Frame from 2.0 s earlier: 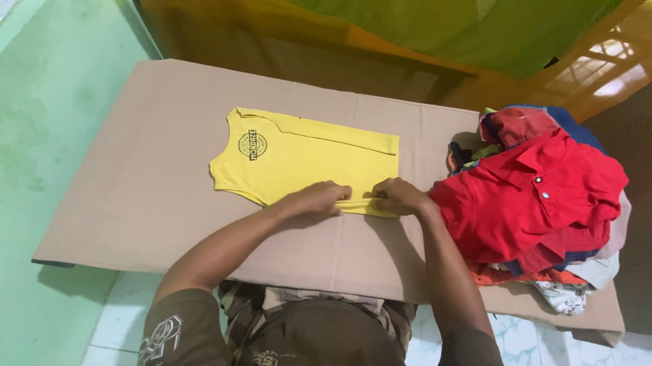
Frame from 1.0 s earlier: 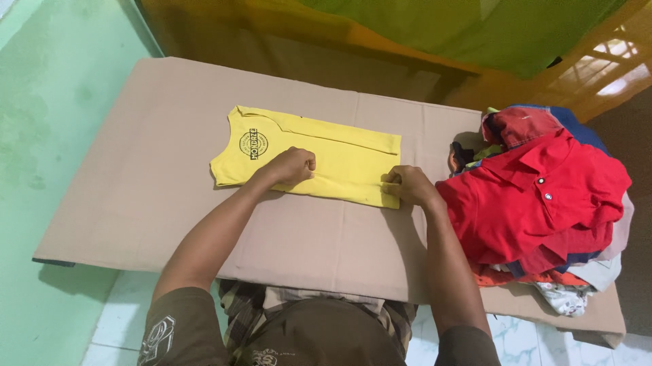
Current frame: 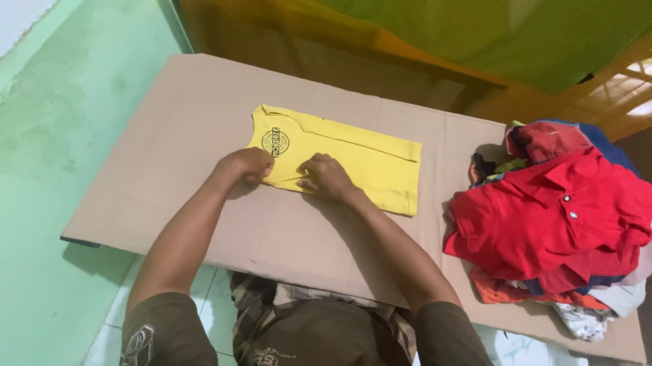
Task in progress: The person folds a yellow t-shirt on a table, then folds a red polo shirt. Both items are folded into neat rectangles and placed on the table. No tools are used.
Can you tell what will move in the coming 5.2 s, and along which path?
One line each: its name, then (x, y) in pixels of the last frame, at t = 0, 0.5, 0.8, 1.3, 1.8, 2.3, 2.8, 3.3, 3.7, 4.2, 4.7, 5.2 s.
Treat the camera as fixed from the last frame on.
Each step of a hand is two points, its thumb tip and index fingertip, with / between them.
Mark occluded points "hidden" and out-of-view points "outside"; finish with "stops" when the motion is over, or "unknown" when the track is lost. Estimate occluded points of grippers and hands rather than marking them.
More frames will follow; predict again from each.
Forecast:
left hand: (261, 182)/(263, 179) (235, 162)/(247, 165) (237, 169)/(243, 161) (283, 172)/(285, 163) (313, 178)/(309, 176) (345, 191)/(343, 168) (364, 201)/(363, 175) (360, 191)/(357, 168) (357, 187)/(352, 164) (349, 182)/(342, 158) (314, 166)/(305, 145) (368, 201)/(370, 178)
right hand: (299, 184)/(301, 170) (298, 177)/(300, 163) (297, 174)/(303, 168) (296, 188)/(298, 171) (345, 186)/(350, 177) (397, 200)/(401, 194) (412, 202)/(410, 187) (384, 210)/(386, 204) (379, 197)/(384, 186) (355, 200)/(362, 169) (355, 197)/(364, 166) (408, 157)/(415, 136)

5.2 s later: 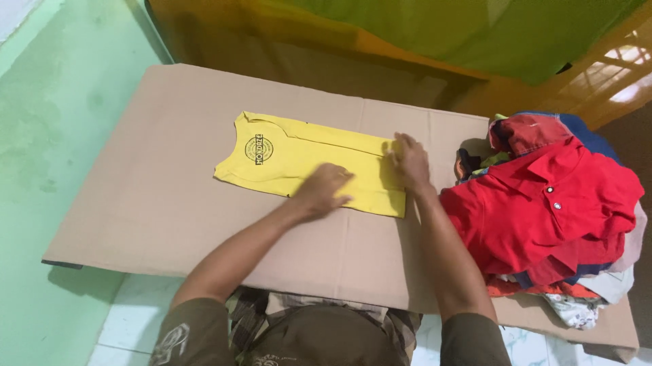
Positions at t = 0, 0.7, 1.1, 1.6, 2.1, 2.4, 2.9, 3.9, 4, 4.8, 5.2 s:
yellow printed shirt: (316, 164) (314, 167) (311, 166) (293, 165) (273, 163) (266, 161) (267, 161) (265, 154) stops
left hand: (352, 199)/(353, 176) (407, 225)/(406, 212) (382, 211)/(396, 206) (352, 195)/(345, 182) (270, 168)/(277, 145) (256, 170)/(254, 147) (228, 169)/(225, 156) (245, 160)/(245, 147) (248, 161)/(246, 147) (267, 135)/(254, 125) (265, 134)/(251, 123)
right hand: (390, 153)/(396, 133) (396, 154)/(397, 149) (393, 146)/(394, 130) (358, 127)/(349, 122) (299, 118)/(289, 115) (274, 119)/(265, 114) (253, 123)/(246, 118) (259, 176)/(255, 148) (260, 182)/(258, 154) (275, 150)/(290, 127) (270, 151)/(296, 126)

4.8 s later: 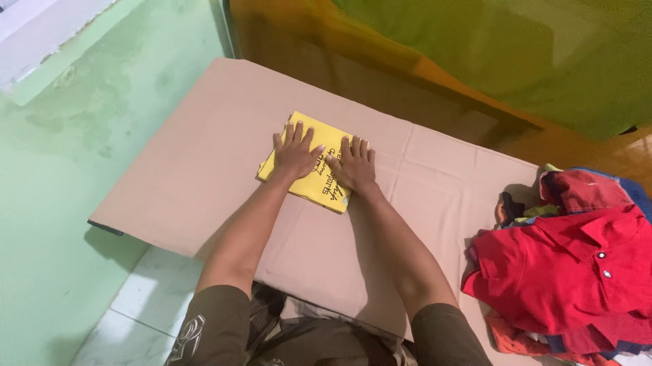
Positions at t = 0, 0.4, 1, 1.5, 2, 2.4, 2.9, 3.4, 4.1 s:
yellow printed shirt: (315, 162) (315, 162) (315, 162) (315, 162) (315, 162) (309, 158) (308, 161) (303, 167) (304, 178)
left hand: (324, 144)/(312, 131) (321, 142)/(308, 129) (325, 142)/(312, 131) (310, 148)/(299, 137) (304, 155)/(297, 138) (313, 169)/(308, 165) (313, 169)/(305, 166) (292, 130)/(294, 151) (293, 150)/(288, 147)
right hand: (327, 158)/(345, 139) (324, 160)/(351, 139) (312, 196)/(336, 162) (313, 198)/(337, 165) (316, 194)/(337, 163) (346, 150)/(352, 129) (341, 142)/(346, 137) (318, 156)/(312, 153) (314, 162)/(309, 160)

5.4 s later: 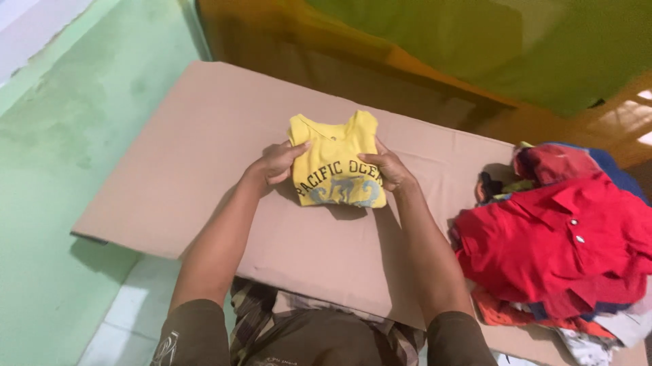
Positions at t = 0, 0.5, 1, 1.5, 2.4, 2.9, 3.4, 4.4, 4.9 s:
yellow printed shirt: (336, 164) (376, 167) (378, 166) (378, 177) stops
left hand: (316, 143)/(315, 139) (353, 141)/(350, 139) (348, 177)/(344, 138) (338, 154)/(336, 147) (344, 142)/(343, 141) (342, 140)/(341, 140) (338, 141)/(339, 133) (419, 206)/(412, 186) (426, 226)/(414, 207)
right hand: (355, 157)/(361, 128) (399, 159)/(414, 144) (400, 181)/(418, 141) (413, 166)/(419, 154) (404, 144)/(406, 138) (405, 146)/(405, 142) (324, 196)/(324, 163) (404, 146)/(409, 142) (409, 143)/(408, 135)

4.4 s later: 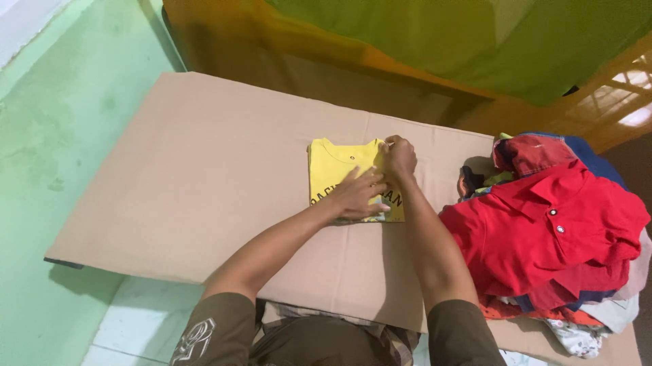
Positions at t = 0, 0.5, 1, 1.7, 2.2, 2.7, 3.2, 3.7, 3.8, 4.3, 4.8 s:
left hand: (394, 209)/(388, 188) (402, 229)/(391, 210) (347, 175)/(337, 151) (334, 167)/(320, 149) (325, 166)/(317, 149) (344, 183)/(336, 165) (341, 177)/(327, 160) (351, 186)/(333, 168) (352, 184)/(333, 168) (341, 164)/(324, 148) (338, 162)/(318, 145)
right hand: (380, 147)/(385, 143) (384, 144)/(383, 136) (368, 156)/(377, 137) (358, 167)/(372, 148) (360, 172)/(375, 154) (348, 185)/(354, 163) (358, 181)/(375, 161) (349, 194)/(370, 168) (353, 190)/(373, 168) (353, 159)/(370, 144) (358, 158)/(379, 144)

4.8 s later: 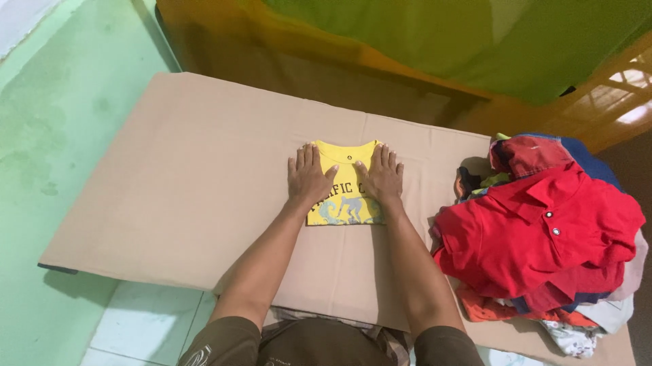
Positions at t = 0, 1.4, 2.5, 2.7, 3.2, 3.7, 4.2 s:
left hand: (337, 166)/(316, 149) (339, 175)/(322, 155) (334, 162)/(316, 145) (333, 163)/(312, 145) (336, 163)/(320, 142) (329, 162)/(309, 143) (315, 157)/(305, 151)
right hand: (357, 161)/(378, 147) (344, 177)/(361, 157) (358, 157)/(377, 146) (361, 157)/(381, 145) (351, 169)/(368, 145) (365, 163)/(378, 147) (380, 166)/(391, 167)

